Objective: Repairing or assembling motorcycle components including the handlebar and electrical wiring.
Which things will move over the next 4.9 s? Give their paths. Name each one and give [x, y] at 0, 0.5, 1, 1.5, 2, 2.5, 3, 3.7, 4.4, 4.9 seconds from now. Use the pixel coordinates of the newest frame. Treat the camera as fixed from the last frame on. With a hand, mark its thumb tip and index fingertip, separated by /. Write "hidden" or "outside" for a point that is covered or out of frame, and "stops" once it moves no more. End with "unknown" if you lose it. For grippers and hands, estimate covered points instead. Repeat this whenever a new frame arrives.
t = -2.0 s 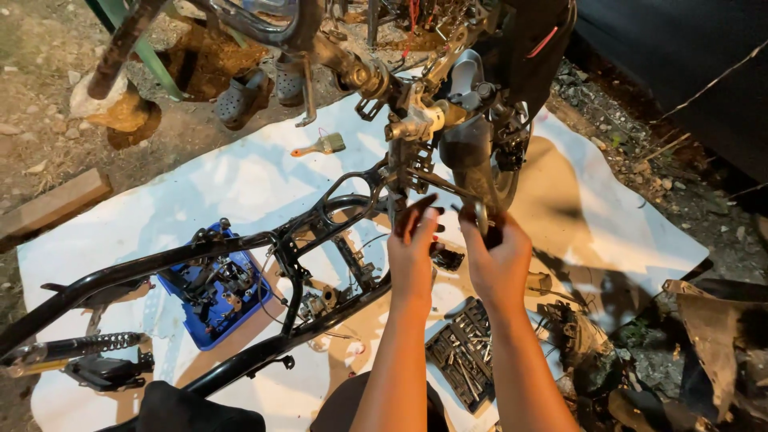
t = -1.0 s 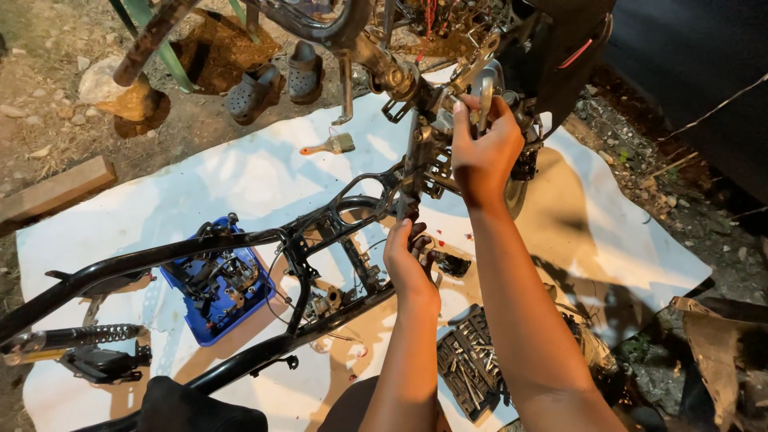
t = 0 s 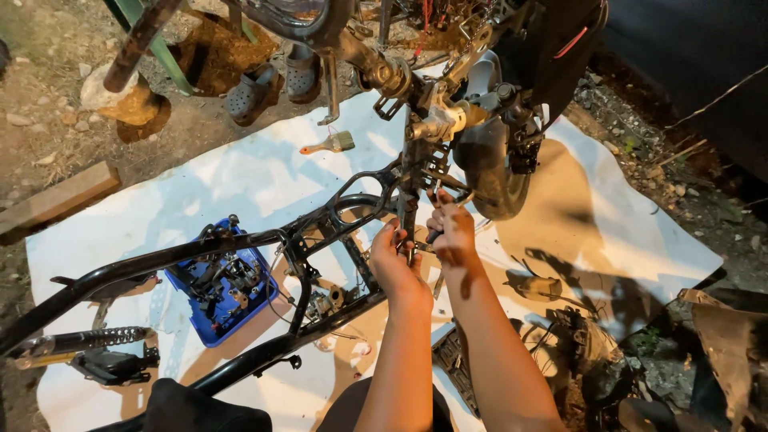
ratchet wrench with black handle: [439, 216] [437, 205] [438, 200] [453, 227] hidden hidden hidden hidden hidden hidden
left hand: [388, 227]/[396, 219] [386, 226]/[393, 219] [385, 229]/[390, 221] [393, 229]/[400, 223] [512, 256]/[512, 257] [508, 252]/[505, 253] stops
right hand: [442, 202]/[441, 192] [442, 176]/[441, 177] [443, 174]/[442, 175] [463, 203]/[458, 203] [504, 371]/[501, 369] [497, 368]/[495, 370] [479, 400]/[483, 408] [483, 365]/[486, 366] [479, 366]/[489, 361] [489, 368]/[495, 370]

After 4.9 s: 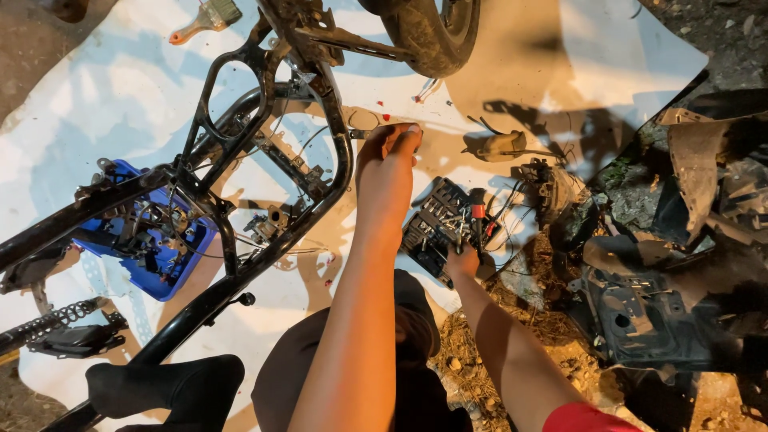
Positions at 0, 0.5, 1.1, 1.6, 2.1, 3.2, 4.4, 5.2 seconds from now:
left hand: [414, 129]/[414, 129] [415, 131]/[416, 132] [415, 132]/[417, 133] [418, 134]/[422, 137] [418, 135]/[422, 138] [416, 139]/[417, 140] [409, 133]/[410, 133] [292, 122]/[306, 110]
right hand: [449, 244]/[456, 243] [449, 250]/[453, 252] [441, 238]/[459, 225] [450, 255]/[460, 237] [448, 248]/[454, 208] [439, 229]/[452, 212] [446, 206]/[450, 205] outside

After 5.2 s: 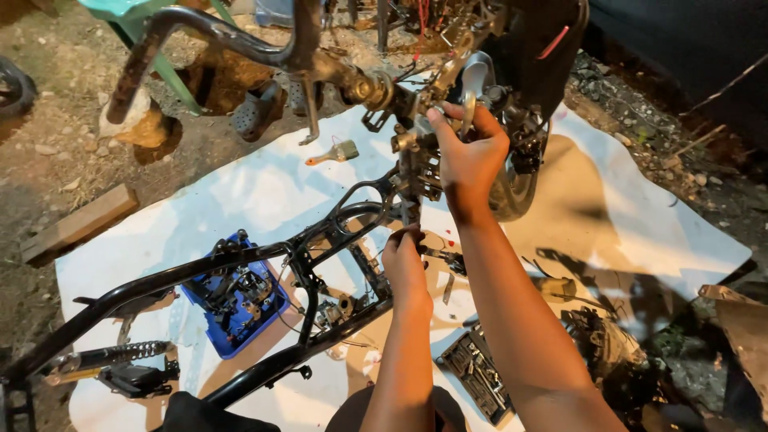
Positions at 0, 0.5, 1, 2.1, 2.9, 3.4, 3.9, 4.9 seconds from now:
ratchet wrench with black handle: [468, 118] [473, 114] [500, 151] hidden [497, 325] [495, 317] [494, 333] [585, 313]
left hand: [411, 231]/[419, 226] [408, 233]/[417, 227] [406, 233]/[414, 229] [482, 241]/[482, 242] [492, 244]/[491, 246] [492, 241]/[491, 244] [482, 241]/[481, 242] [531, 313]/[518, 297]
right hand: [433, 114]/[444, 109] [435, 105]/[442, 114] [468, 145]/[477, 150] [496, 344]/[505, 353] [488, 329]/[498, 330] [481, 331]/[491, 327] [485, 333]/[495, 332] [546, 307]/[556, 287]

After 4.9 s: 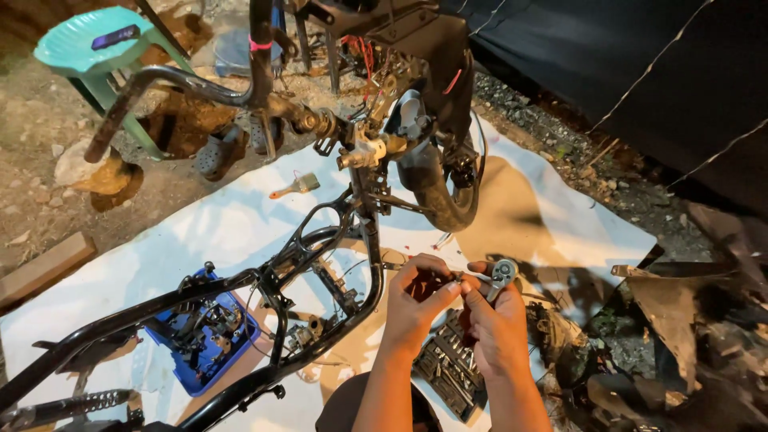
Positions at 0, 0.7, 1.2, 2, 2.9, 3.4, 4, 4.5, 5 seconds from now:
ratchet wrench with black handle: [497, 286] [476, 291] [429, 320] [419, 326] [367, 294] [369, 280] [394, 265] [385, 273] [384, 273]
small chrome socket: [457, 277] [438, 288] hidden hidden [312, 319] [318, 286] [354, 229] [356, 244] [359, 242]
left hand: [454, 288]/[443, 277] [436, 289]/[432, 279] [371, 272]/[374, 273] [336, 300]/[342, 298] [301, 320]/[306, 310] [305, 288]/[312, 278] [341, 226]/[349, 219] [344, 247]/[348, 237] [349, 248]/[347, 237]
right hand: [467, 284]/[475, 269] [458, 291]/[452, 289] [425, 290]/[426, 306] [429, 292]/[396, 297] [367, 261]/[347, 262] [370, 254]/[356, 263] [406, 236]/[398, 243] [397, 243]/[381, 262] [393, 244]/[379, 264]

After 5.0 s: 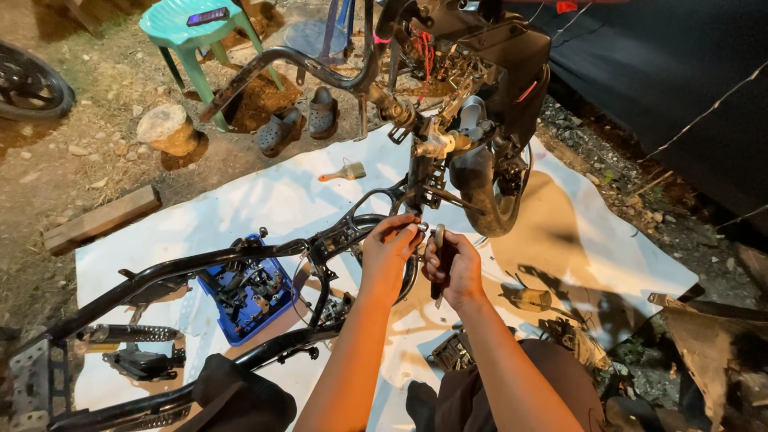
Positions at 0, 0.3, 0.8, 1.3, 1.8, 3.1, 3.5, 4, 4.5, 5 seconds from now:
ratchet wrench with black handle: [438, 257] [440, 257] [443, 256] [443, 247] [466, 174] hidden hidden hidden hidden [484, 163]
small chrome socket: [421, 226] [428, 228] [437, 232] [435, 225] hidden hidden hidden hidden hidden hidden
left hand: [411, 229]/[411, 219] [417, 229]/[416, 219] [428, 236]/[428, 228] [425, 225]/[427, 218] [389, 104]/[358, 49] stops
right hand: [450, 232]/[434, 248] [452, 231]/[437, 248] [459, 234]/[442, 249] [455, 225]/[440, 251] [481, 150]/[466, 150] [467, 104]/[464, 118] [463, 102]/[469, 119] [475, 113]/[461, 122] [482, 112]/[475, 127] [504, 150]/[477, 147]

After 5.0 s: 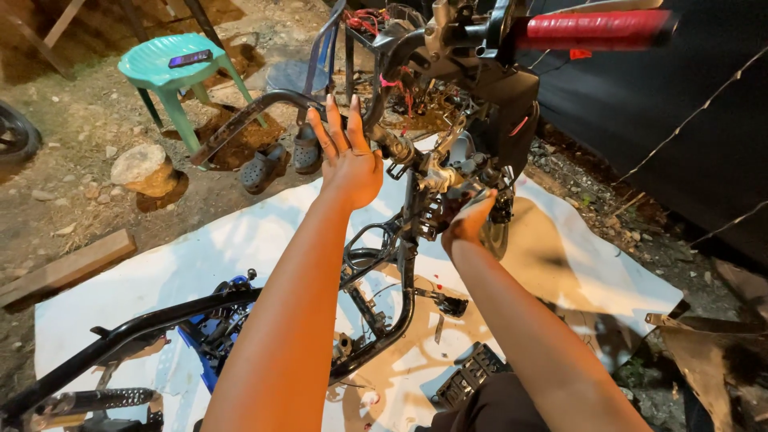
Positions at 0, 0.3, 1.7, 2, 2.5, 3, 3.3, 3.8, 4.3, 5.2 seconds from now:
ratchet wrench with black handle: [475, 202] [471, 196] [466, 195] [481, 184] [502, 175] [482, 142] [470, 139] [470, 138] [467, 138] [472, 147]
right hand: [494, 189]/[467, 186] [496, 182]/[466, 191] [466, 197]/[467, 174] [469, 190]/[466, 179] [491, 171]/[484, 175] [455, 167]/[461, 163] [451, 165]/[460, 163] [448, 165]/[457, 160] [446, 166]/[456, 158] [448, 162]/[449, 164]

